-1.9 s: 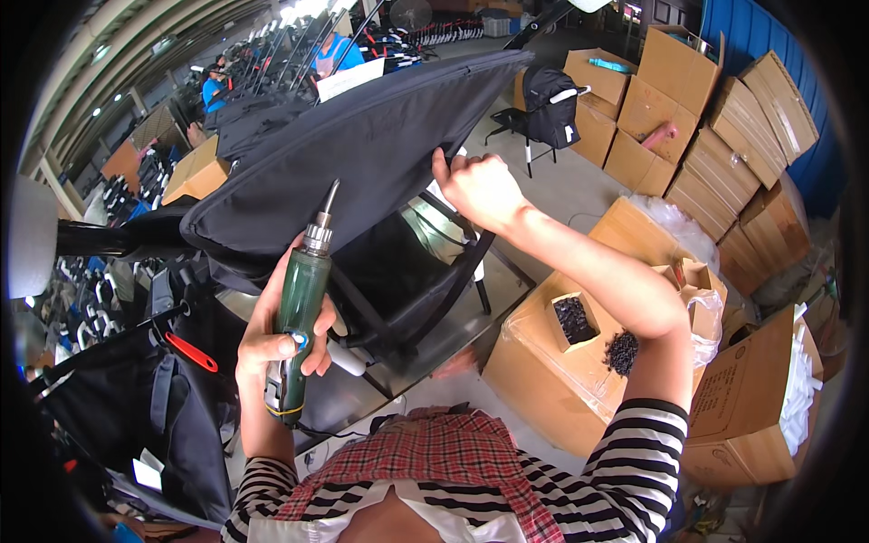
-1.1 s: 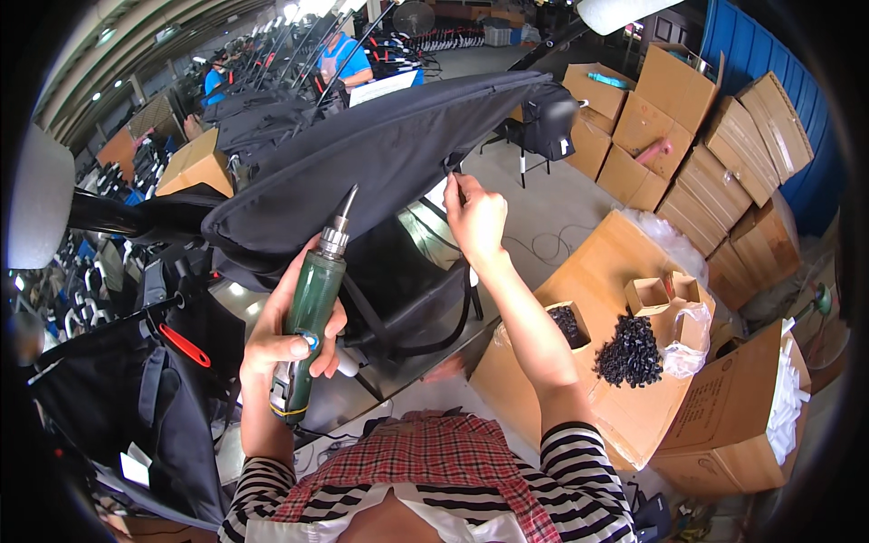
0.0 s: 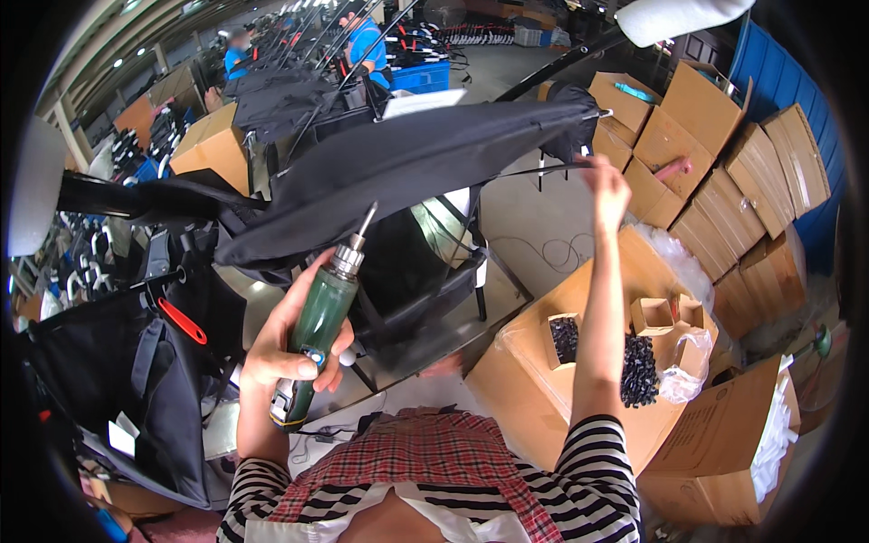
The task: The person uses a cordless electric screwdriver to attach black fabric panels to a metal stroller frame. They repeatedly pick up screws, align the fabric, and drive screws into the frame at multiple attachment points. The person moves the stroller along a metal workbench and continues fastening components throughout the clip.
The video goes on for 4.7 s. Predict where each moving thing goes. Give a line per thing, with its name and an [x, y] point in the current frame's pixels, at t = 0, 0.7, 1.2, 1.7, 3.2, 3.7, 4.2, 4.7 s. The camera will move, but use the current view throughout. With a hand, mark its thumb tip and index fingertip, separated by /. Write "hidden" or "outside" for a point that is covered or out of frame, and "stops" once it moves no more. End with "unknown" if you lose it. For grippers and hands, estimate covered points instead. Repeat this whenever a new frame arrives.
green electric screwdriver: [322, 319] [335, 464] [332, 486] [287, 425] [334, 415] [335, 441] [384, 428] [394, 437]
black fabric stroller: [401, 224] [390, 263] [236, 354] [142, 361] [154, 369] stops
black fabric stroller: [292, 109] [292, 109] [292, 109] [292, 109] [322, 197] [344, 229] [352, 216] [352, 216]
left hand: [316, 373]/[333, 248] [358, 475]/[340, 421] [335, 457]/[322, 430] [293, 426]/[292, 406] [340, 411]/[347, 400] [344, 453]/[338, 430] [381, 431]/[384, 425] [396, 435]/[399, 426]
right hand: [595, 165]/[586, 168] [472, 187]/[477, 192] [316, 242]/[319, 245] [215, 287]/[222, 286] [358, 274]/[365, 257] [384, 343]/[384, 319] [565, 344]/[567, 342] [556, 340]/[561, 341]

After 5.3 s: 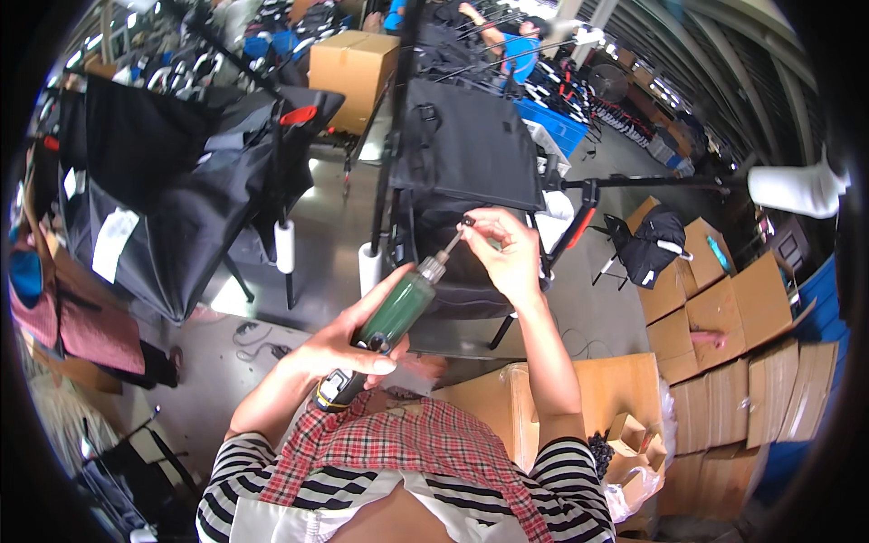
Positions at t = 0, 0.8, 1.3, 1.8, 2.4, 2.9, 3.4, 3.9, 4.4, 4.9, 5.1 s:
green electric screwdriver: [392, 318] [345, 266] [317, 261] [310, 219] [334, 202] [320, 210] [282, 233] [275, 229] [272, 213] [309, 230] [327, 237]
black fabric stroller: [462, 183] [462, 183] [462, 183] [451, 166] [462, 172] [456, 155] [474, 263] [455, 225] [432, 214] [454, 217] [457, 219]
small black screw: [467, 221] [422, 197] [379, 185] [348, 142] [353, 122] [323, 114] [280, 97] [288, 94] [295, 90] [393, 94] [431, 97]
left hand: [395, 371]/[408, 271] [327, 302]/[372, 236] [301, 308]/[340, 228] [297, 253]/[324, 190] [328, 218]/[341, 176] [317, 225]/[321, 176] [271, 270]/[300, 204] [267, 269]/[296, 201] [259, 253]/[294, 183] [287, 313]/[337, 168] [310, 327]/[355, 170]
right hand: [466, 232]/[469, 218] [425, 205]/[425, 189] [415, 177]/[411, 162] [429, 158]/[429, 173] [419, 119]/[422, 116] [500, 38]/outside [461, 333]/[469, 284] [507, 55]/[504, 44] [410, 94]/[404, 52] [435, 73]/[437, 47] [445, 75]/[429, 49]

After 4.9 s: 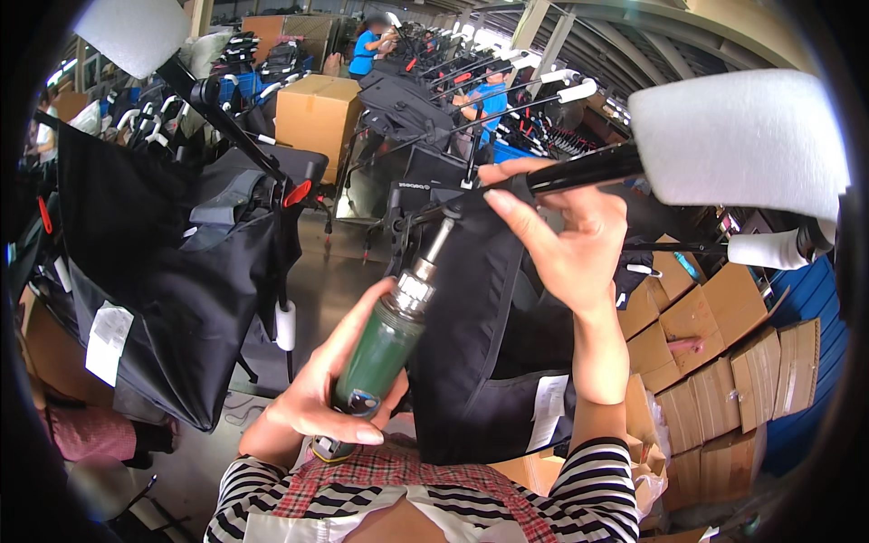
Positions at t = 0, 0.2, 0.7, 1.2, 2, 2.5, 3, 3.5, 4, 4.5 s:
green electric screwdriver: [379, 356] [404, 364] [437, 365] [428, 388] [379, 405] [437, 421] [463, 405] [446, 407] [404, 400] [303, 323]
black fabric stroller: [489, 312] [492, 314] [506, 312] [513, 333] [473, 323] stops
small black screw: [451, 213] [494, 224] [505, 206] hidden hidden hidden hidden hidden hidden hidden
small black screw: hidden hidden hidden hidden hidden [605, 381] [556, 299] [549, 304] [516, 277] [345, 151]
left hand: [383, 440]/[386, 281] [411, 449]/[411, 288] [458, 434]/[437, 284] [417, 460]/[443, 309] [347, 459]/[406, 378] [434, 471]/[447, 363] [456, 487]/[478, 349] [438, 487]/[464, 348] [371, 482]/[423, 321] [286, 395]/[321, 260]
right hand: [499, 198]/[501, 171] [512, 205]/[500, 179] [516, 207]/[505, 170] [546, 228]/[550, 188] [544, 429]/[546, 430] [609, 385]/[609, 383] [553, 315]/[561, 289] [547, 317]/[552, 295] [525, 343]/[550, 316] [424, 308]/[406, 284]

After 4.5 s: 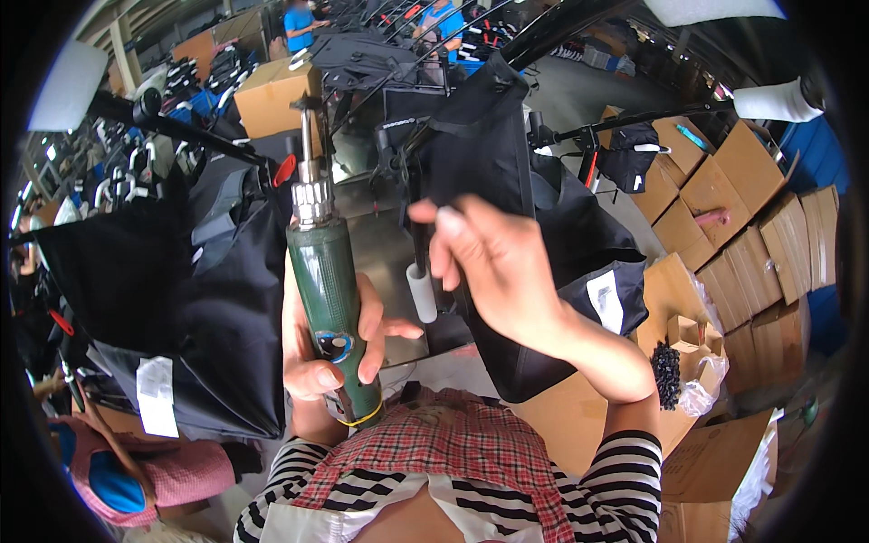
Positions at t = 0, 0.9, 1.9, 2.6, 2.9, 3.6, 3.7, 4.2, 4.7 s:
green electric screwdriver: [327, 292] [371, 272] [397, 172] [415, 235] [443, 285] [468, 279] [471, 278] [487, 277] [387, 336]
black fabric stroller: [516, 231] [510, 220] [525, 220] [515, 220] [517, 232] [535, 228] [535, 226] [552, 229] [538, 215]
small black screw: [307, 103] [335, 114] outside [389, 65] [446, 130] [454, 122] [455, 124] hidden hidden
left hand: [333, 373]/[325, 222] [403, 316]/[345, 209] [449, 180]/[333, 97] [480, 276]/[367, 162] [498, 338]/[416, 215] [512, 316]/[435, 208] [515, 313]/[440, 208] [525, 305]/[454, 203] [421, 371]/[385, 291]
right hand: [445, 230]/[418, 213] [459, 116]/[451, 97] [468, 127]/[477, 126] [458, 119]/[447, 96] [462, 127]/[440, 101] [459, 127]/[450, 90] [460, 128]/[450, 89] [464, 128]/[456, 89] [554, 172]/[547, 124]

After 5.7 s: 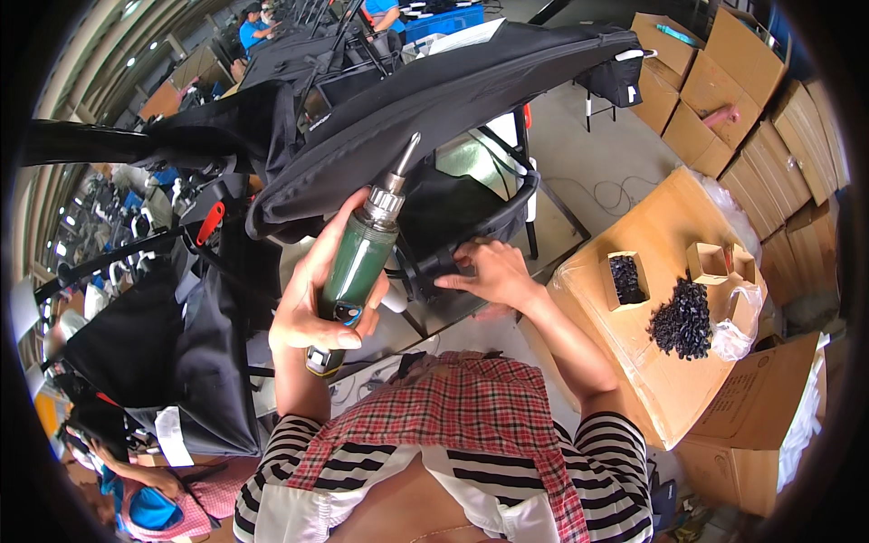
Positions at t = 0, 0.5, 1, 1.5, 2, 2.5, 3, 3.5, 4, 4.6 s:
green electric screwdriver: [353, 271] [358, 269] [356, 265] [363, 237] [360, 243] [361, 250] [364, 255] [368, 251] [359, 248] [367, 254]
black fabric stroller: [414, 176] [411, 177] [418, 171] [428, 152] [419, 169] [428, 168] [414, 169] [427, 158] [419, 145] [430, 154]
left hand: [359, 345]/[364, 193] [358, 338]/[369, 191] [351, 333]/[367, 186] [357, 295]/[364, 162] [360, 303]/[364, 166] [363, 318]/[366, 178] [364, 322]/[370, 179] [368, 313]/[371, 174] [366, 304]/[350, 175] [368, 318]/[364, 176]
right hand: [444, 273]/[466, 262] [494, 257]/[501, 255] [519, 242]/[500, 243] [724, 188]/[713, 181] [649, 192]/[636, 189] [477, 287]/[471, 310] [444, 267]/[435, 268] [642, 181]/[631, 172] [765, 214]/[761, 211] [695, 133]/[683, 137]

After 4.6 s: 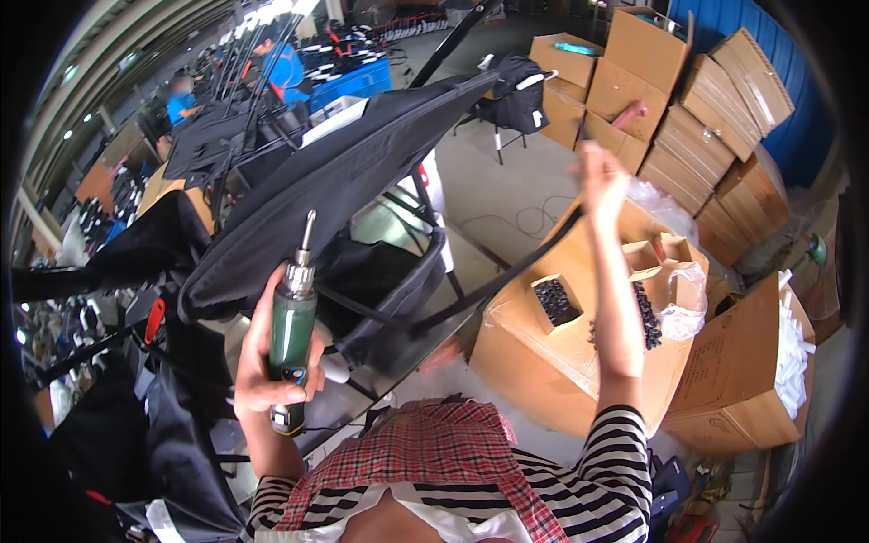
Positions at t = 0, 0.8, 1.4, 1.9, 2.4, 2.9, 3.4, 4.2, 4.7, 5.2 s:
green electric screwdriver: [291, 339] [285, 332] [283, 322] [286, 320] [292, 318] [296, 338] [321, 388] [253, 485] [301, 542] [321, 444]
black fabric stroller: [339, 231] [323, 228] [314, 226] [320, 222] [328, 218] [342, 230] [339, 250] [212, 361] [182, 428] [172, 440]
left hand: [302, 395]/[277, 269] [303, 388]/[275, 263] [298, 373]/[273, 249] [300, 375]/[278, 250] [306, 375]/[285, 249] [318, 395]/[283, 270] [368, 450]/[299, 335] [299, 504]/[221, 444] [288, 527]/[274, 509] [325, 435]/[319, 430]
right hand: [588, 148]/[577, 156] [398, 187]/[392, 163] [413, 188]/[412, 180] [396, 175]/[408, 184] [413, 161]/[426, 152] [519, 145]/[531, 131] [455, 232]/[459, 233] [280, 278]/[273, 279] [196, 340]/[194, 343] [268, 222]/[278, 228]

